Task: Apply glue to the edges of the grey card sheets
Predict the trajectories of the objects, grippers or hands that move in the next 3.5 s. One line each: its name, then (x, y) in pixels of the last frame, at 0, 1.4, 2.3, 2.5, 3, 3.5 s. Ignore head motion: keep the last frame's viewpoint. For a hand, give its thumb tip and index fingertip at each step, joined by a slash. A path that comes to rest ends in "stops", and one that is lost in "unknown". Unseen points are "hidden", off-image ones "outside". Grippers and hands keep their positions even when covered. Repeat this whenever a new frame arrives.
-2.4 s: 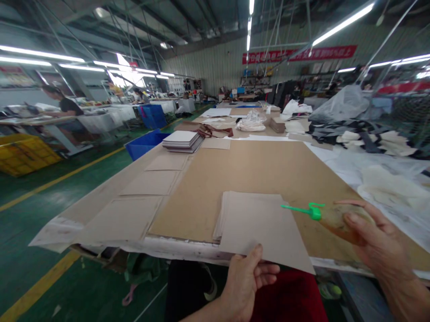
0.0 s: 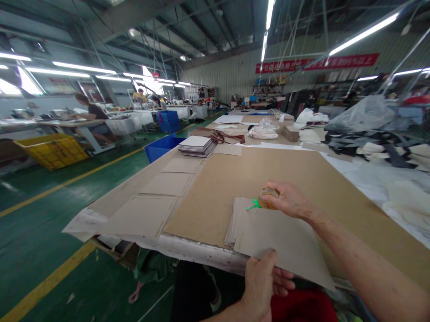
glue bottle with green nozzle: (268, 199) (324, 204) (400, 288) (400, 286) (352, 228) (420, 306)
right hand: (263, 196)/(267, 199) (317, 200)/(324, 203) (384, 284)/(387, 287) (381, 280)/(382, 282) (343, 224)/(346, 225) (399, 301)/(392, 293)

